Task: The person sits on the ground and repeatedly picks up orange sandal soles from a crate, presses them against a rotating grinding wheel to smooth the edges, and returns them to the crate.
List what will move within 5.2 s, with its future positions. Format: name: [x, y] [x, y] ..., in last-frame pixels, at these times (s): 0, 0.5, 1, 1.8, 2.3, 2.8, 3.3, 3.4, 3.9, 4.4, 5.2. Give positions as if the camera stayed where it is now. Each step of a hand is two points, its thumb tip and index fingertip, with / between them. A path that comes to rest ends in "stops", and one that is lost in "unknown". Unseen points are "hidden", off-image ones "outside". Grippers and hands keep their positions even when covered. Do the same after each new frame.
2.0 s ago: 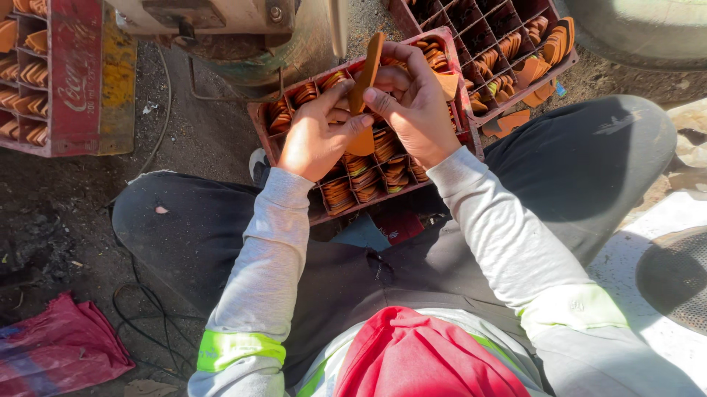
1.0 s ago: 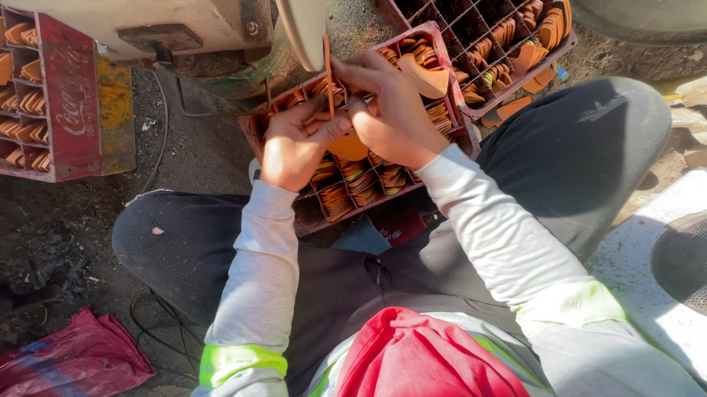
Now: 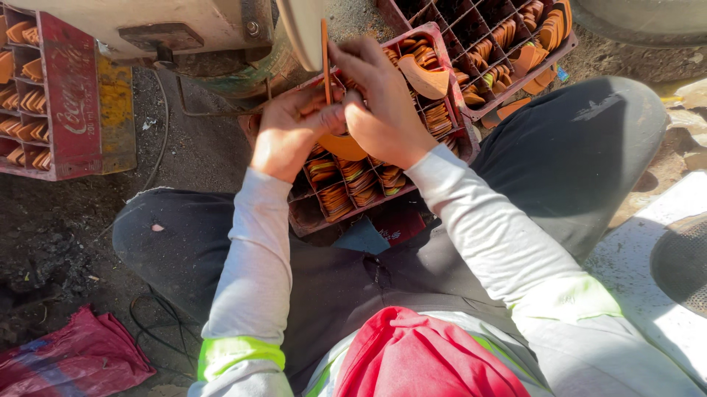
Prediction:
curved orange sole piece: [326, 61] [356, 109] [325, 40] [328, 46] [364, 113] [376, 111] [399, 81] [398, 83] [407, 117] [404, 162] [361, 132]
left hand: [341, 111]/[343, 93] [348, 140]/[316, 94] [337, 76]/[352, 77] [342, 85]/[352, 80] [343, 121]/[341, 92] [352, 120]/[345, 85] [339, 111]/[331, 87] [341, 112]/[329, 89] [339, 124]/[331, 106] [351, 128]/[346, 108] [341, 113]/[344, 120]
right hand: [356, 93]/[326, 46] [375, 107]/[368, 78] [353, 55]/[329, 22] [353, 70]/[331, 39] [375, 80]/[365, 99] [387, 94]/[375, 97] [421, 59]/[405, 64] [419, 61]/[403, 66] [411, 103]/[413, 103] [407, 155]/[407, 149] [399, 134]/[404, 109]

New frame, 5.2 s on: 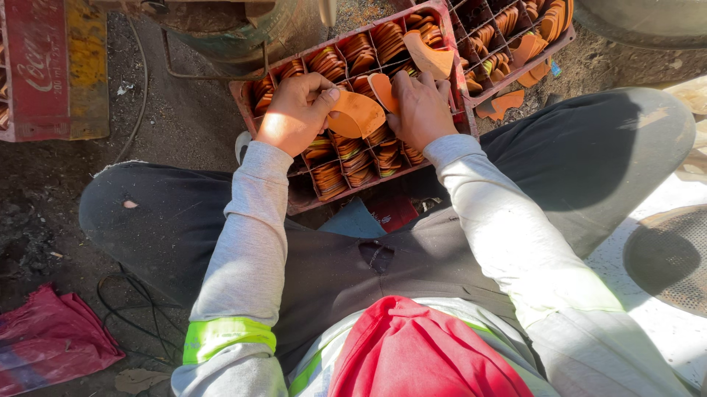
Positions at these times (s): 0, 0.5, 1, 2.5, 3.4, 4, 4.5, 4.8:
curved orange sole piece: [358, 111] [369, 121] [399, 145] [406, 144] [406, 144] [391, 132] [381, 88] hidden
curved orange sole piece: [346, 128] [346, 128] [346, 128] [346, 128] [346, 128] [346, 128] [346, 128] [327, 115]
left hand: [337, 91]/[339, 98] [352, 103]/[353, 105] [335, 90]/[330, 87] [343, 108]/[334, 95] [333, 100]/[320, 87] [331, 102]/[318, 88] [326, 103]/[314, 90] [316, 97]/[303, 82]
right hand: [392, 118]/[399, 92] [393, 103]/[397, 96] [413, 144]/[416, 137] [395, 111]/[404, 89] [389, 106]/[399, 87] [399, 151]/[412, 126] [387, 101]/[392, 84] [345, 138]/[340, 116]

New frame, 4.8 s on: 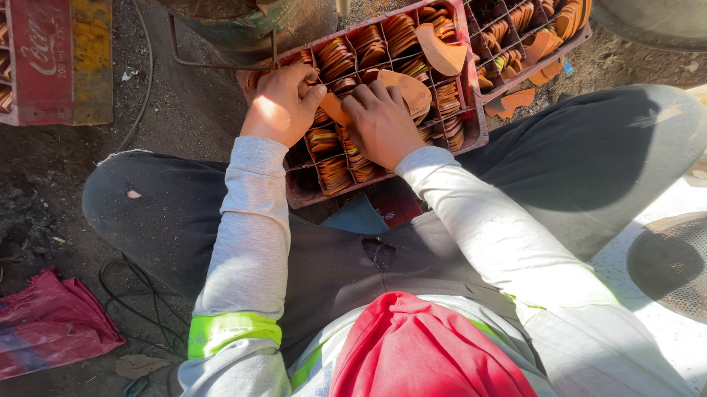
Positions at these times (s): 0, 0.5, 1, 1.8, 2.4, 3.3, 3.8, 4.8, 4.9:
curved orange sole piece: [335, 108] [383, 97] [381, 67] [353, 3] [345, 49] [349, 56] [341, 13] [346, 59] [359, 60]
left hand: [323, 89]/[311, 74] [351, 73]/[343, 60] [361, 96]/[377, 98] [355, 60]/[363, 45] [352, 94]/[346, 69] [350, 97]/[339, 71] [344, 73]/[348, 48] [368, 104]/[359, 93] [382, 115]/[373, 99]
right hand: [351, 132]/[347, 109] [389, 100]/[387, 95] [387, 66]/[384, 47] [366, 28]/outside [378, 68]/[358, 38] [377, 85]/[350, 57] [371, 62]/outside [370, 100]/[349, 65] [369, 92]/[363, 61]

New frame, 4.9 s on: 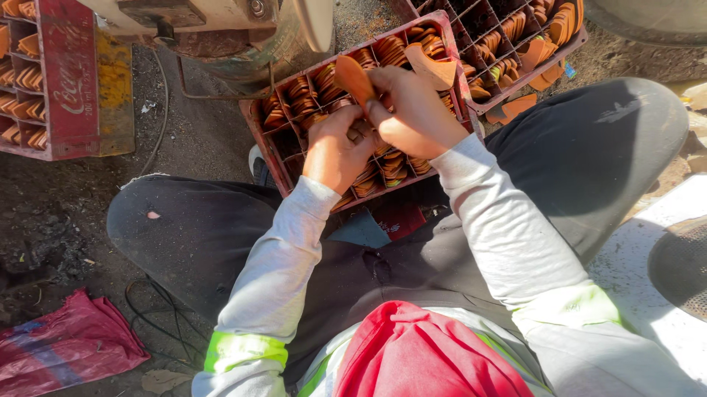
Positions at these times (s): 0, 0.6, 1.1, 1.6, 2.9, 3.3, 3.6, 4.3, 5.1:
curved orange sole piece: [355, 81] [333, 39] [336, 61] [330, 31] [392, 99] [381, 103] [385, 108] [404, 134] [404, 134]
curved orange sole piece: [353, 135] [353, 135] [353, 135] [353, 135] [353, 135] [353, 135] [353, 135] [325, 126] [341, 48]
left hand: [381, 131]/[371, 116] [353, 91]/[352, 67] [356, 103]/[352, 84] [348, 77]/[353, 59] [357, 119]/[345, 95] [348, 119]/[337, 101] [344, 120]/[332, 99] [322, 106]/[308, 90] [358, 94]/[359, 79]
right hand: [366, 109]/[359, 81] [361, 41]/[340, 28] [375, 73]/[348, 44] [359, 58]/[335, 18] [408, 80]/[404, 75] [400, 120]/[399, 89] [397, 117]/[403, 99] [345, 144]/[340, 122] [352, 67]/[353, 27]

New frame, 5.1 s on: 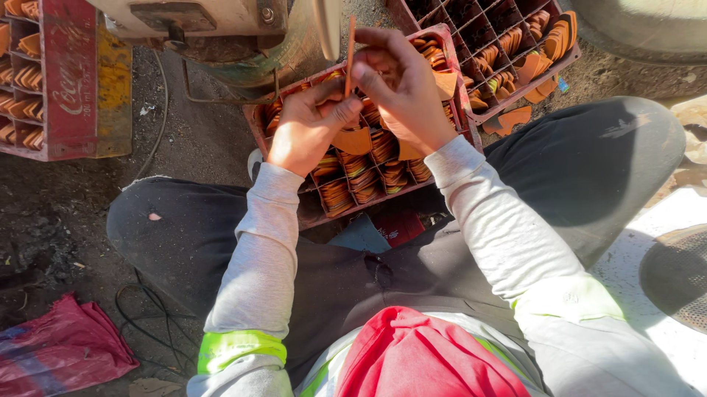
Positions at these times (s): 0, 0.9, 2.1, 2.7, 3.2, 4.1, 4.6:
curved orange sole piece: [350, 57] [347, 56] [356, 61] [350, 79] [340, 34] [343, 74] [348, 51]
left hand: [360, 102]/[361, 88] [359, 104]/[358, 80] [358, 99]/[364, 90] [351, 109]/[349, 96] [346, 81]/[355, 73] [350, 113]/[356, 103] [351, 91]/[358, 76]
right hand: [355, 76]/[356, 37] [367, 83]/[347, 43] [374, 59]/[357, 46] [380, 98]/[356, 80] [361, 62]/[340, 23] [373, 99]/[351, 64] [369, 78]/[347, 40]

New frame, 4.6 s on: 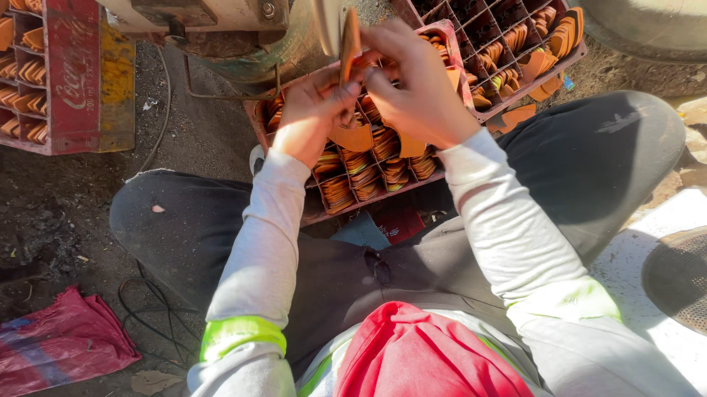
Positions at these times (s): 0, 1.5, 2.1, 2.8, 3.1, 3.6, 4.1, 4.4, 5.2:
curved orange sole piece: [353, 138] [353, 138] [382, 121] [337, 34] [352, 84] [338, 46] [339, 38] [338, 55] [361, 80]
left hand: [353, 88]/[360, 72] [332, 140]/[349, 119] [356, 131]/[363, 150] [344, 78]/[353, 68] [347, 121]/[334, 93] [350, 98]/[350, 74] [349, 76]/[354, 66] [347, 105]/[352, 93] [372, 115]/[350, 81]
right hand: [371, 75]/[349, 36] [421, 114]/[422, 106] [393, 114]/[388, 103] [363, 57]/[336, 1] [366, 93]/[356, 73] [367, 63]/[340, 30] [371, 53]/[345, 4] [371, 84]/[342, 38] [381, 67]/[372, 50]

